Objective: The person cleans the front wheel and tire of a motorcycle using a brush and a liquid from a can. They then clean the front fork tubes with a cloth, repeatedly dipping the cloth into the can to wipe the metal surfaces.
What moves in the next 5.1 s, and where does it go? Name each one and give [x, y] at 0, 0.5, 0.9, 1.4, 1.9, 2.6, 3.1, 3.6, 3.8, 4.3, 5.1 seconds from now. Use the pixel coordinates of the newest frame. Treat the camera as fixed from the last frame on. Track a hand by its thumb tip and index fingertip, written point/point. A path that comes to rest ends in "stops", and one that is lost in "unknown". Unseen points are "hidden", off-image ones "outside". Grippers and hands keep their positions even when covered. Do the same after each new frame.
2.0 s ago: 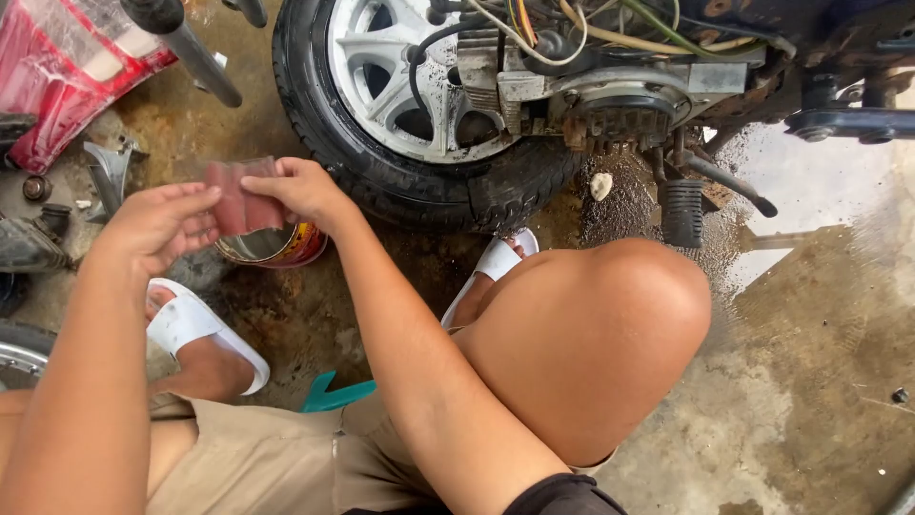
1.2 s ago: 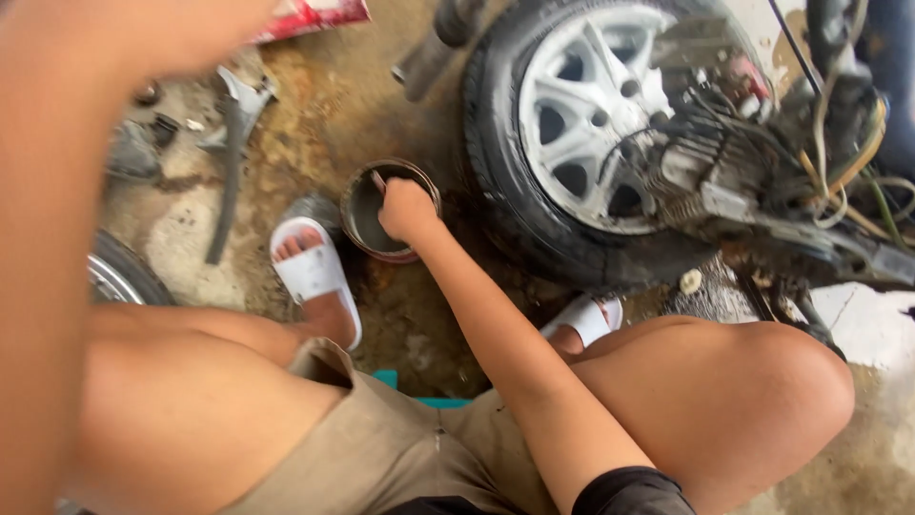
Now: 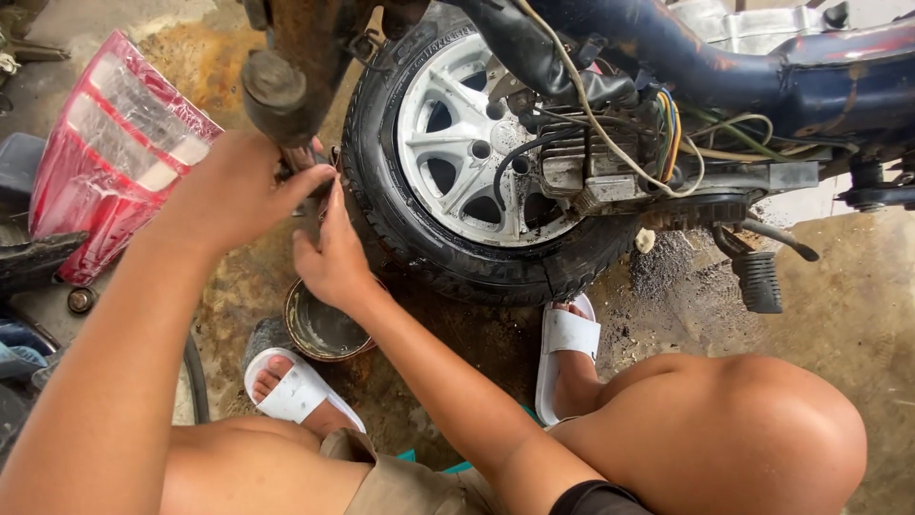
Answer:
reddish-brown piece of sandpaper: [333, 160] [307, 193] [310, 186] [314, 177] [317, 169] [305, 165] [299, 164] [308, 147] stops
left hand: [329, 175]/[290, 195] [295, 158]/[277, 186] [307, 155]/[262, 180] [301, 169]/[256, 206] [303, 158]/[281, 181] [292, 163]/[272, 186] [298, 168]/[281, 175] [306, 152]/[295, 123] [301, 151]/[293, 124] [295, 160]/[273, 170] [282, 164]/[273, 141]
right hand: [301, 234]/[338, 174] [230, 254]/[308, 186] [254, 228]/[300, 185] [270, 244]/[301, 166] [262, 248]/[323, 171] [236, 239]/[311, 171] [255, 226]/[295, 161] [270, 213]/[303, 143] [262, 211]/[290, 143] [250, 234]/[300, 156] [230, 236]/[297, 149]

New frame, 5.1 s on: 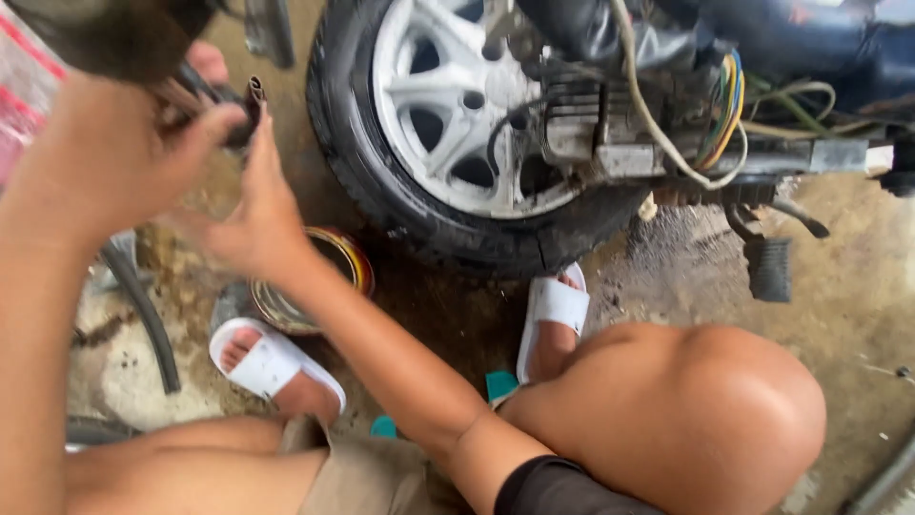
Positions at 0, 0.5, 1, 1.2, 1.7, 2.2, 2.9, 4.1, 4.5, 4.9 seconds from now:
reddish-brown piece of sandpaper: [257, 97] [256, 63] [253, 112] [253, 115] [277, 110] [276, 131] [268, 113] [236, 113] [266, 149] [269, 140]
left hand: [222, 120]/[208, 87] [221, 98]/[195, 73] [220, 113]/[201, 66] [222, 109]/[198, 68] [251, 116]/[224, 76] [247, 131]/[221, 65] [227, 115]/[205, 64] [213, 123]/[205, 106] [246, 142]/[226, 77] [246, 137]/[221, 66]
right hand: [156, 222]/[243, 98] [169, 199]/[262, 85] [151, 220]/[254, 108] [152, 217]/[265, 110] [165, 204]/[284, 114] [217, 214]/[267, 137] [236, 206]/[260, 121] [260, 163]/[256, 155] [287, 171]/[260, 150] [291, 182]/[268, 137]

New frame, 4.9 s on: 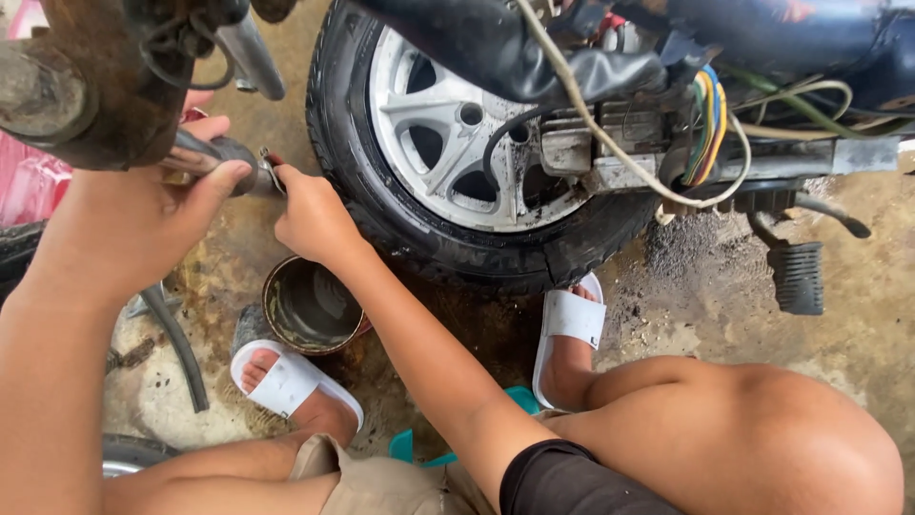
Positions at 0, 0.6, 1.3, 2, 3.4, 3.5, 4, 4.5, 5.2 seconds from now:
reddish-brown piece of sandpaper: [272, 170] [269, 228] [262, 227] [255, 227] [270, 188] [284, 179] [279, 163] [274, 138] [264, 151]
left hand: [235, 177]/[209, 111] [201, 164]/[189, 121] [223, 164]/[189, 144] [200, 154]/[193, 111] [209, 147]/[206, 147] [209, 148]/[207, 152] [205, 149]/[202, 165] [203, 138]/[200, 113] [179, 112]/[192, 91]
right hand: [294, 209]/[272, 168] [278, 226]/[273, 209] [293, 240]/[288, 199] [265, 230]/[285, 224] [265, 212]/[274, 210] [276, 208]/[290, 194] [248, 238]/[270, 164] [228, 230]/[255, 165] [248, 229]/[253, 154]

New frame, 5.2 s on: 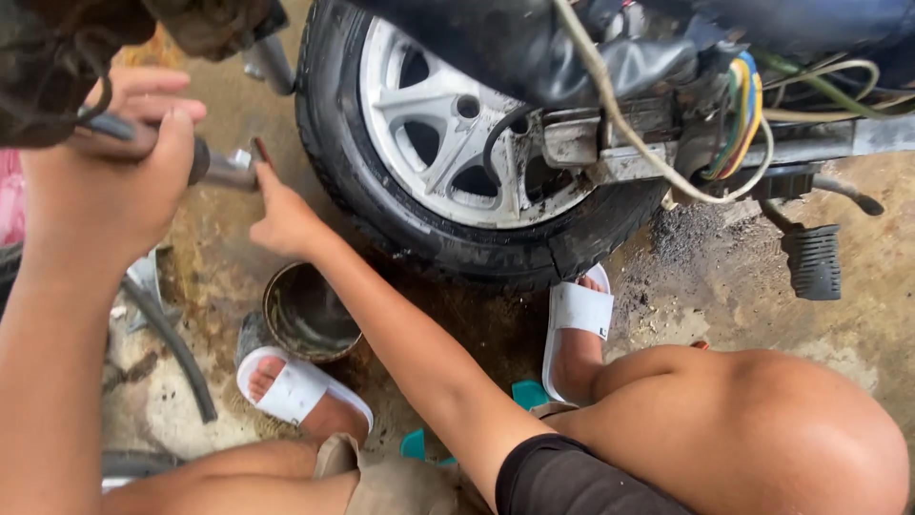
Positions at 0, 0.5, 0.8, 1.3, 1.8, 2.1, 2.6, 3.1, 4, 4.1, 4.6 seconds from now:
reddish-brown piece of sandpaper: [262, 153] [252, 157] [251, 151] [252, 157] [261, 148] [268, 181] [232, 198] hidden hidden hidden hidden
left hand: [173, 123]/[185, 100] [175, 114]/[190, 98] [171, 118]/[196, 97] [170, 121]/[193, 100] [160, 132]/[191, 107] [165, 120]/[191, 100] [170, 122]/[190, 108] [154, 115]/[180, 108] [190, 125]/[173, 147] [191, 120]/[179, 139] [175, 109]/[173, 149]
right hand: [252, 235]/[251, 156] [258, 236]/[255, 160] [263, 225]/[250, 154] [265, 219]/[245, 156] [243, 233]/[254, 157] [209, 219]/[232, 167] [297, 142]/[229, 152] [297, 132]/[223, 148] [287, 133]/[218, 147] [296, 133]/[216, 147] [298, 141]/[210, 146]

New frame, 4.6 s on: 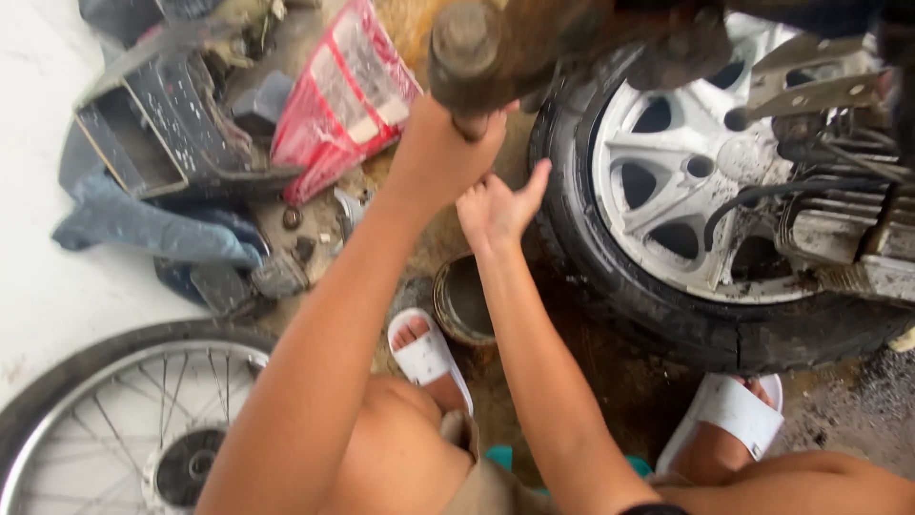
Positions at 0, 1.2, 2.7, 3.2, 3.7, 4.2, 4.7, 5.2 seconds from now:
left hand: [501, 115]/[490, 142] [495, 129]/[474, 149] [503, 121]/[486, 140] [504, 132]/[477, 150] [498, 128]/[487, 145] [500, 134]/[488, 145] [517, 143]/[505, 126] [509, 167]/[507, 125]
right hand: [547, 161]/[472, 146] [532, 161]/[471, 145] [536, 159]/[479, 146] [542, 164]/[478, 142] [539, 147]/[474, 125] [546, 148]/[476, 133] [538, 136]/[496, 118] [535, 154]/[492, 144]

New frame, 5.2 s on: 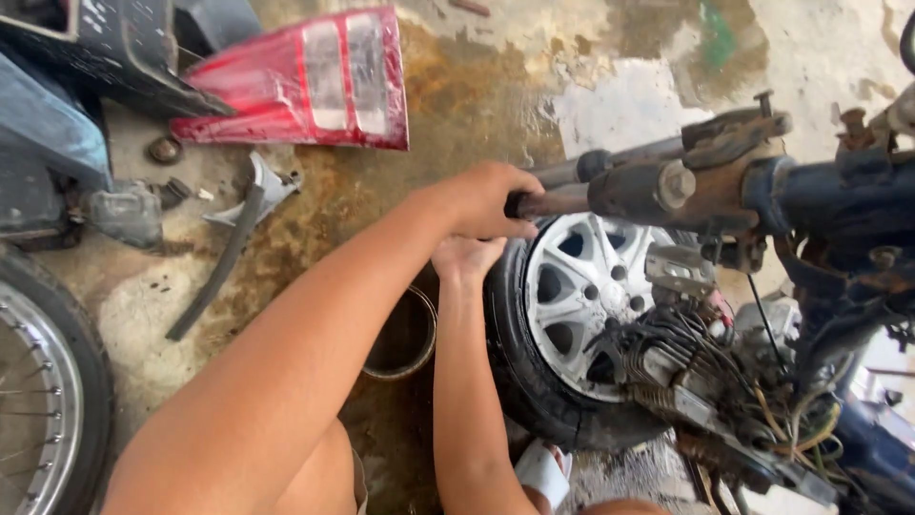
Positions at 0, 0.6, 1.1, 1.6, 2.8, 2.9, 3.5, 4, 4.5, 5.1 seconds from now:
left hand: [531, 243]/[537, 211] [516, 255]/[523, 214] [526, 241]/[535, 198] [528, 243]/[541, 199] [539, 251]/[544, 221] [540, 264]/[543, 231] [560, 294]/[563, 262] [575, 285]/[551, 248] [571, 275]/[535, 229] [585, 276]/[533, 270]
right hand: [529, 239]/[488, 210] [557, 232]/[522, 210] [543, 252]/[510, 228] [520, 239]/[479, 209] [539, 261]/[486, 223] [555, 260]/[503, 220] [570, 254]/[529, 246] [584, 229]/[547, 223] [541, 268]/[479, 231] [518, 255]/[466, 234]

